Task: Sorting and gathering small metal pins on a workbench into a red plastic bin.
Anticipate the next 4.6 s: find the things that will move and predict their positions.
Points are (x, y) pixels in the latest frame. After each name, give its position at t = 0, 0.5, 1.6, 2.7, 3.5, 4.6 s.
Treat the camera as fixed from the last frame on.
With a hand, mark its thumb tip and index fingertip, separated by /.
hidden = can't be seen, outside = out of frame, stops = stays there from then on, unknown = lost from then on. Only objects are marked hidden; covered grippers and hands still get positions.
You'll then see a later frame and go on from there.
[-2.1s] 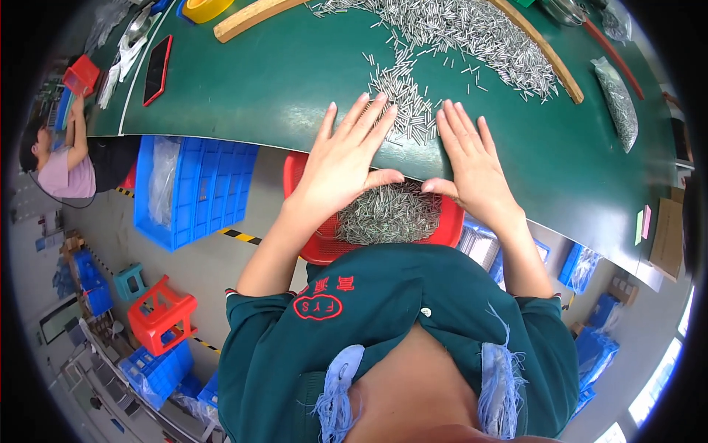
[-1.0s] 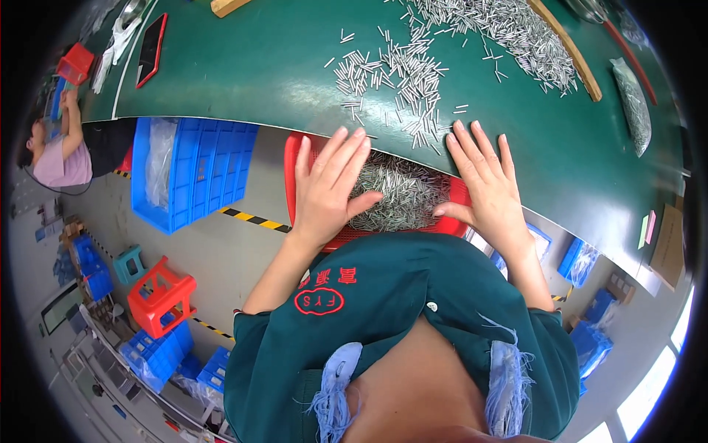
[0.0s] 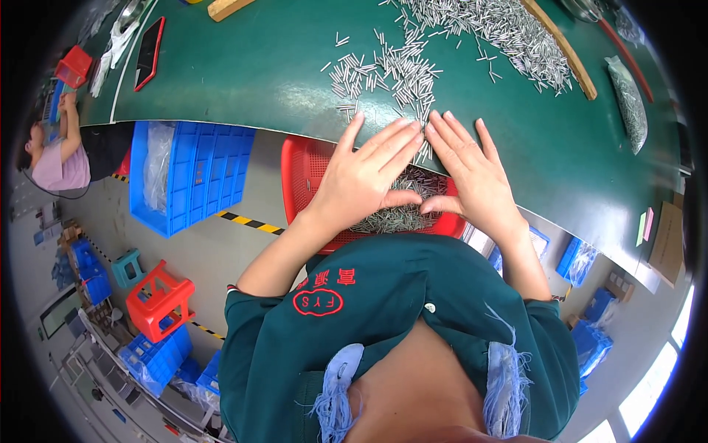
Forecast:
small batch of metal pins: (403, 89) (402, 88) (388, 74) (388, 70) (398, 69) (386, 68)
left hand: (418, 199)/(415, 136) (412, 198)/(410, 121) (410, 215)/(410, 140) (407, 157)/(392, 86) (406, 148)/(390, 85) (414, 165)/(417, 114)
right hand: (421, 212)/(429, 125) (420, 213)/(426, 114) (414, 224)/(419, 128) (415, 157)/(428, 83) (435, 151)/(462, 81) (437, 142)/(453, 89)

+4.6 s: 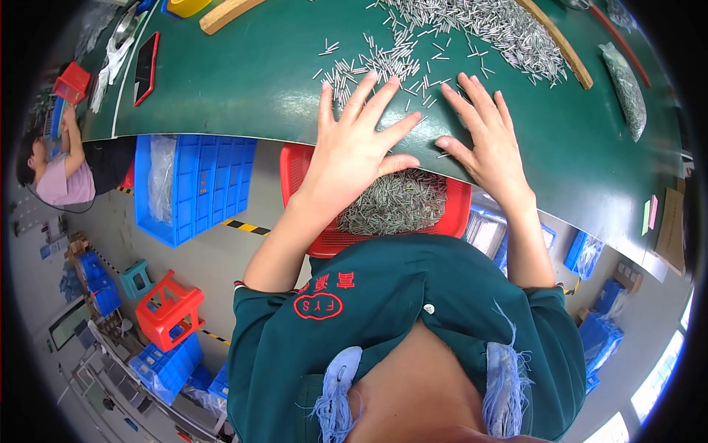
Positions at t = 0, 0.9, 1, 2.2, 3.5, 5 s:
left hand: (412, 166)/(412, 115) (343, 98)/(339, 87) (272, 89)/(266, 87) (410, 131)/(412, 108) (168, 183)/(147, 180) (396, 176)/(365, 98)
right hand: (434, 141)/(447, 87) (457, 132)/(477, 80) (470, 133)/(490, 85) (425, 154)/(437, 100) (457, 199)/(496, 126) (405, 177)/(424, 87)

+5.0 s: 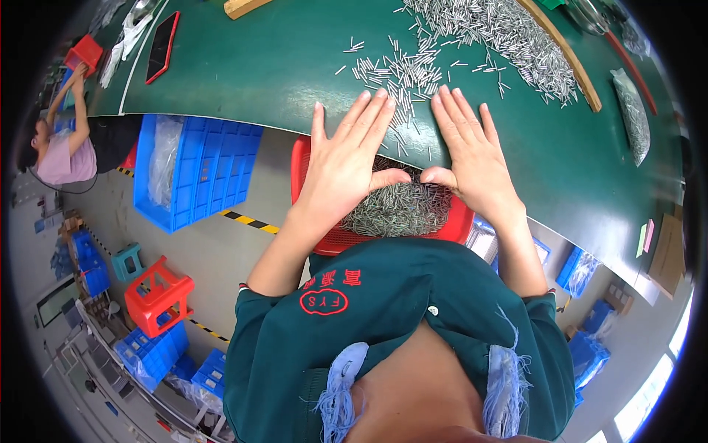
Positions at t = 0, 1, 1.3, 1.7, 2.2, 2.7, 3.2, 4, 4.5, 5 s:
small batch of metal pins: (405, 84) (406, 83) (405, 86) (404, 71) (412, 105) (409, 119) (409, 118) (418, 120) (418, 121) (424, 129)
left hand: (405, 180)/(383, 100) (409, 186)/(405, 104) (406, 197)/(403, 115) (390, 184)/(371, 97) (417, 204)/(406, 107) (391, 225)/(383, 151) (418, 228)/(427, 160) (412, 218)/(415, 146) (410, 217)/(412, 145) (410, 198)/(415, 123)
right hand: (415, 181)/(441, 95) (413, 210)/(416, 107) (413, 209)/(420, 108) (429, 199)/(437, 110) (418, 205)/(420, 110) (431, 219)/(438, 134) (434, 227)/(441, 141) (436, 214)/(448, 134) (437, 215)/(450, 133) (435, 215)/(454, 124)

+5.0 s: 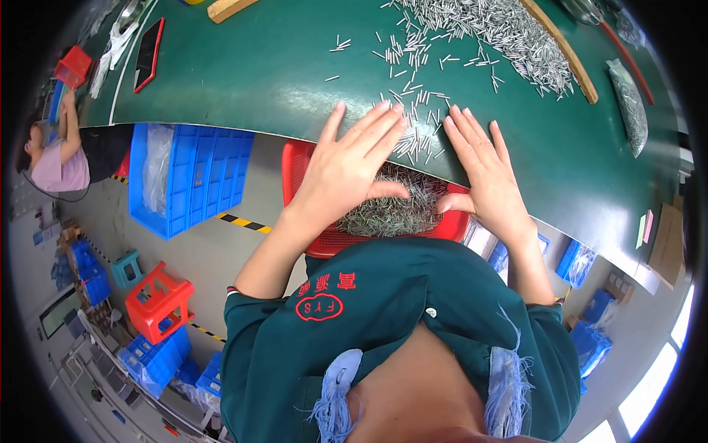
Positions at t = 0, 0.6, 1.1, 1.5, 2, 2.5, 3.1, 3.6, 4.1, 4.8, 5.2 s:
small batch of metal pins: (416, 126) (416, 126) (405, 142) (412, 97) (417, 50) (407, 108) (403, 111) (402, 116) (415, 126) hidden hidden
large pile of metal pins: (500, 31) (500, 31) (500, 31) (500, 31) (500, 31) (500, 31) (500, 31) (500, 31) (500, 31) (500, 31) (482, 15)
left hand: (404, 197)/(406, 121) (413, 163)/(410, 83) (405, 186)/(399, 110) (367, 173)/(351, 103) (421, 105)/(413, 44) (410, 174)/(400, 97) (403, 202)/(402, 152) (417, 198)/(416, 139) (402, 197)/(397, 124) (384, 149)/(385, 116) (400, 55)/(405, 32)
right hand: (430, 214)/(446, 120) (414, 187)/(428, 80) (402, 202)/(405, 99) (446, 218)/(430, 125) (411, 129)/(428, 49) (399, 202)/(409, 102) (422, 214)/(436, 128) (424, 218)/(432, 127) (427, 201)/(441, 109) (414, 187)/(408, 125) (412, 82)/(432, 25)

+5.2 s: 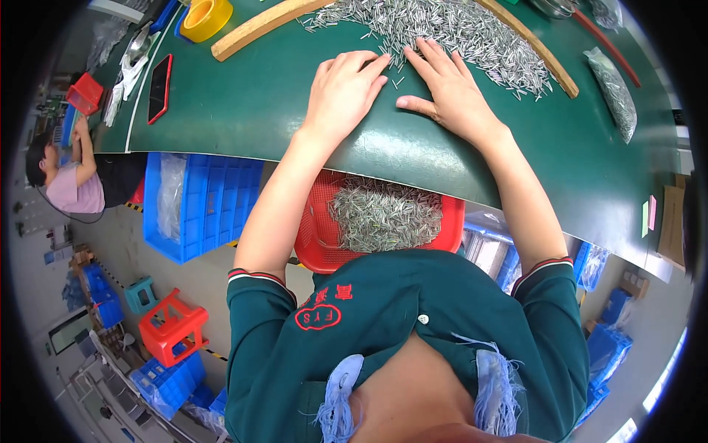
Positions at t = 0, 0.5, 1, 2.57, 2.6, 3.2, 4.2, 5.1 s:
large pile of metal pins: (442, 31) (446, 30) (454, 30) (407, 48) (406, 50) (397, 66) stops
left hand: (382, 80)/(385, 58) (376, 65)/(373, 61) (341, 19)/(338, 1) (393, 104)/(376, 56) (391, 108)/(374, 59) (393, 165)/(377, 112) (406, 190)/(408, 156) (385, 188)/(370, 144)
right hand: (396, 103)/(409, 48) (391, 99)/(394, 52) (404, 87)/(439, 31) (388, 128)/(400, 61) (395, 132)/(408, 63) (390, 185)/(419, 100) (417, 208)/(425, 138) (421, 219)/(428, 129)

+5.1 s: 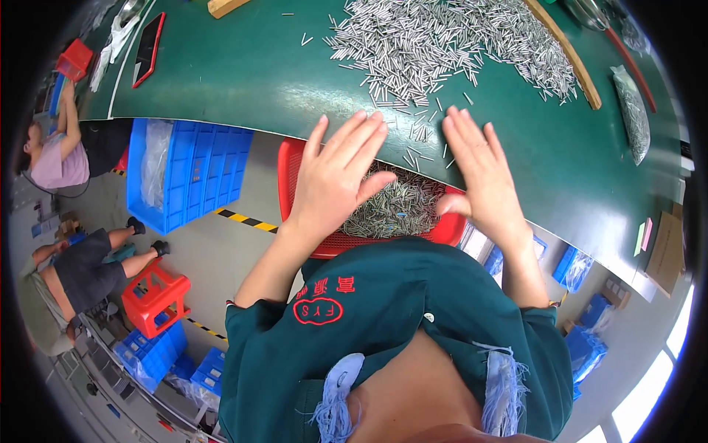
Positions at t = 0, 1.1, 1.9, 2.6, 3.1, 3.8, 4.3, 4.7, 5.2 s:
left hand: (391, 173)/(381, 123) (403, 171)/(397, 115) (402, 190)/(398, 133) (382, 205)/(383, 142) (403, 152)/(401, 132) (199, 81)/(181, 60) (381, 190)/(391, 157) (399, 138)/(391, 84) (405, 192)/(411, 125)
right hand: (427, 212)/(447, 117) (414, 205)/(428, 108) (417, 241)/(412, 144) (422, 226)/(427, 135) (415, 211)/(434, 125) (405, 213)/(424, 125) (410, 226)/(422, 137) (404, 174)/(425, 85) (412, 213)/(426, 124)

